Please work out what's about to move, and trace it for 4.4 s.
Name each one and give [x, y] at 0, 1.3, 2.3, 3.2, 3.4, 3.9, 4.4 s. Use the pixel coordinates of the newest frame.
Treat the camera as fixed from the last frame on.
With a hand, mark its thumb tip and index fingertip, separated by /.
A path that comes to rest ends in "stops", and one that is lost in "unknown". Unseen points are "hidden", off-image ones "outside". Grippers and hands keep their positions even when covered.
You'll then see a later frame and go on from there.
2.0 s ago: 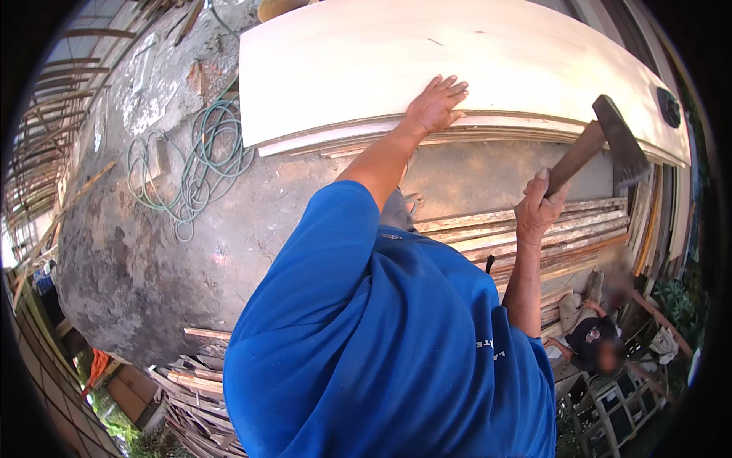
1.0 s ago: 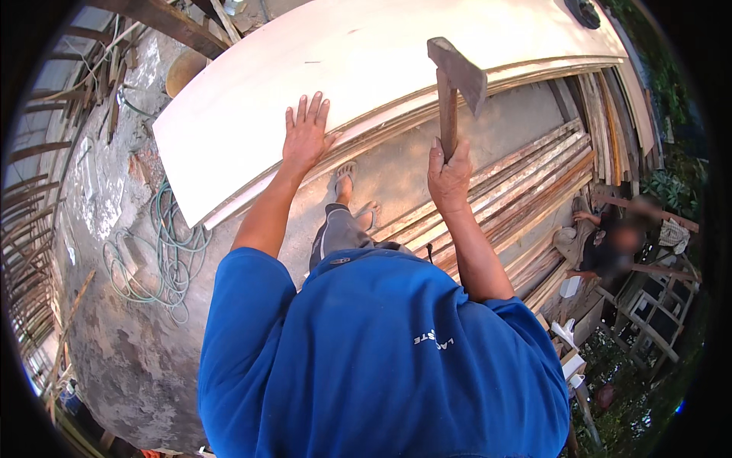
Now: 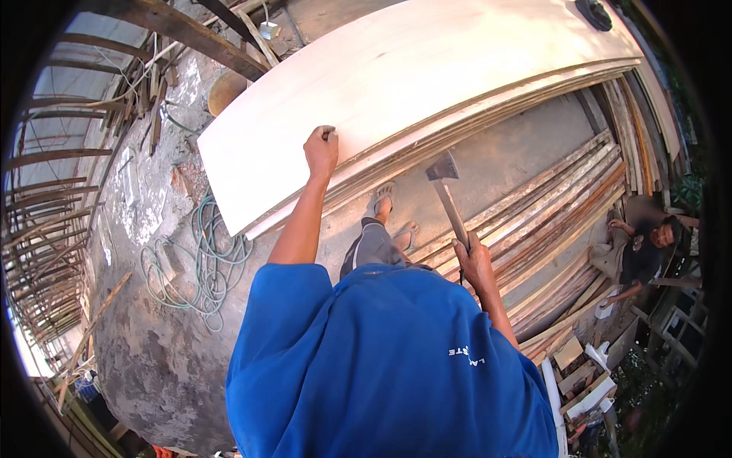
hatchet with wooden handle: [446, 192] [354, 167] [371, 174] [366, 169] [406, 199] [476, 304] hidden
small metal nail: [328, 133] [329, 159] hidden hidden hidden hidden hidden
left hand: [334, 132]/[331, 129] [345, 153]/[345, 147] [326, 185]/[317, 155] [324, 181]/[317, 151] [325, 181]/[317, 150] [318, 160]/[296, 144] [401, 96]/[389, 85]
right hand: [456, 241]/[463, 242] [375, 212]/[390, 209] [383, 218]/[395, 216] [386, 216]/[398, 213] [414, 246]/[426, 245] [461, 329]/[459, 337] [468, 308]/[463, 316]

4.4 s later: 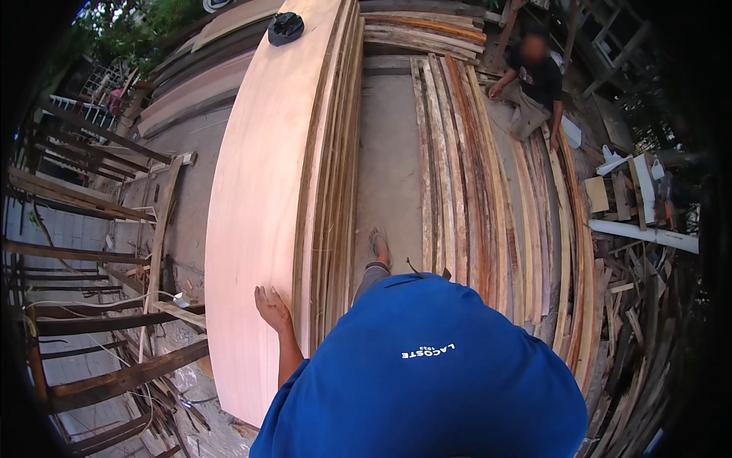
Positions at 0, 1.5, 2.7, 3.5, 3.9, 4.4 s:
hatchet with wooden handle: hidden [445, 129] [329, 115] [268, 205] [268, 203] [256, 275]
small metal nail: hidden hidden [328, 164] [401, 304] [346, 378] [299, 409]
left hand: [272, 289]/[262, 288] [313, 40]/[313, 42] [328, 155]/[324, 160] [397, 306]/[396, 307] [342, 379]/[342, 378] [296, 407]/[297, 408]
right hand: [478, 318]/[483, 324] [447, 142]/[454, 150] [359, 102]/[360, 101] [294, 184]/[296, 177] [295, 183]/[297, 173] [274, 251]/[279, 242]

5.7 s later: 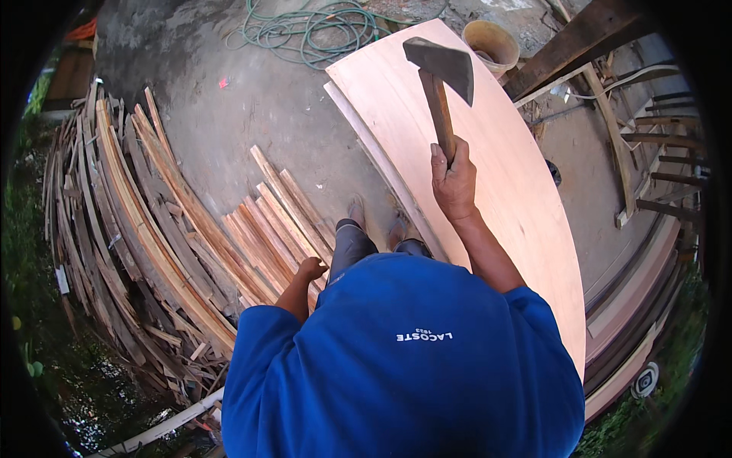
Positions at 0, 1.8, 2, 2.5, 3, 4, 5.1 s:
hatchet with wooden handle: [436, 94] [439, 189] [447, 224] [395, 242] [379, 249] [284, 283] [368, 366]
long pale plywood panel: [498, 172] [502, 214] [499, 220] [495, 238] [521, 278] [534, 261] [534, 261]
left hand: [330, 267]/[321, 261] [368, 50]/[362, 52] [393, 43]/[381, 57] [385, 47]/[370, 63] [387, 51]/[372, 52] [456, 163]/[475, 144] [561, 303]/[577, 286]
right hand: [426, 153]/[437, 150] [408, 235]/[418, 243] [399, 246]/[402, 255] [342, 240]/[342, 249] [330, 245]/[334, 252] [268, 272]/[261, 269] [365, 365]/[358, 360]

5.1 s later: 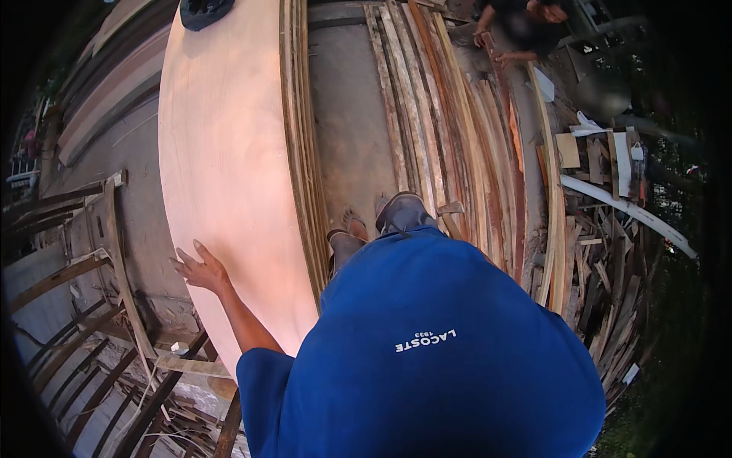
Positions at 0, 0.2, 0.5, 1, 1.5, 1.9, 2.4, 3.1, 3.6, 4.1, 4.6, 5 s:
hatchet with wooden handle: [452, 220] [450, 199] [445, 168] [425, 14] outside outside outside outside outside outside outside outside
small black plastic bag: [206, 10] [206, 10] [206, 10] [206, 10] [206, 10] [206, 10] [206, 10] [206, 10] [206, 10] [210, 23] [226, 16] [304, 34]
long pale plywood panel: [229, 160] [229, 160] [229, 160] [229, 160] [229, 160] outside outside outside [236, 6] [240, 254] stops
left hand: [197, 244]/[178, 252] [200, 180]/[180, 188] [207, 181]/[186, 193] [196, 195]/[185, 219] [211, 57]/[194, 78] [246, 19]/[225, 48] [294, 13]/[259, 6] [292, 8]/[256, 4] outside/[243, 3] [215, 28]/[197, 34] [228, 21]/[218, 27] [308, 39]/[301, 46]
right hand: [454, 233]/[457, 232] [454, 223]/[457, 223] [457, 198]/[461, 201] [419, 46]/[422, 49] outside outside outside outside outside outside outside outside

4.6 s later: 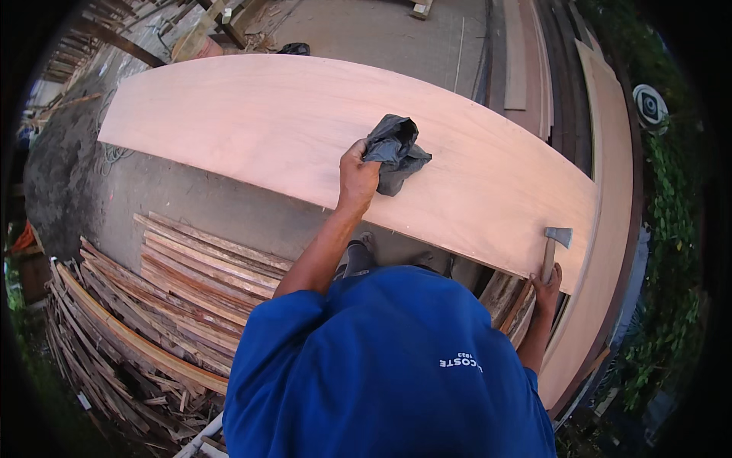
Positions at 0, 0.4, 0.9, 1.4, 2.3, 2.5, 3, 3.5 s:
hatchet with wooden handle: [551, 251] [549, 233] [382, 161] [276, 128] [270, 106] [207, 111] [139, 128] [135, 116]
small black plastic bag: [395, 153] [286, 225] [282, 307] [276, 314] [218, 278] [199, 271] [172, 255] [150, 244]
left hand: [382, 154]/[386, 141] [282, 225]/[283, 215] [276, 313]/[272, 308] [273, 323]/[272, 322] [216, 290]/[217, 292] [198, 283]/[199, 285] [171, 266]/[173, 269] [151, 252]/[153, 254]
right hand: [532, 277]/[546, 266] [533, 263]/[543, 253] [407, 187]/[406, 159] [296, 141]/[298, 124] [270, 124]/[284, 116] [212, 120]/[217, 110] [143, 129]/[147, 120] [136, 122]/[141, 112]

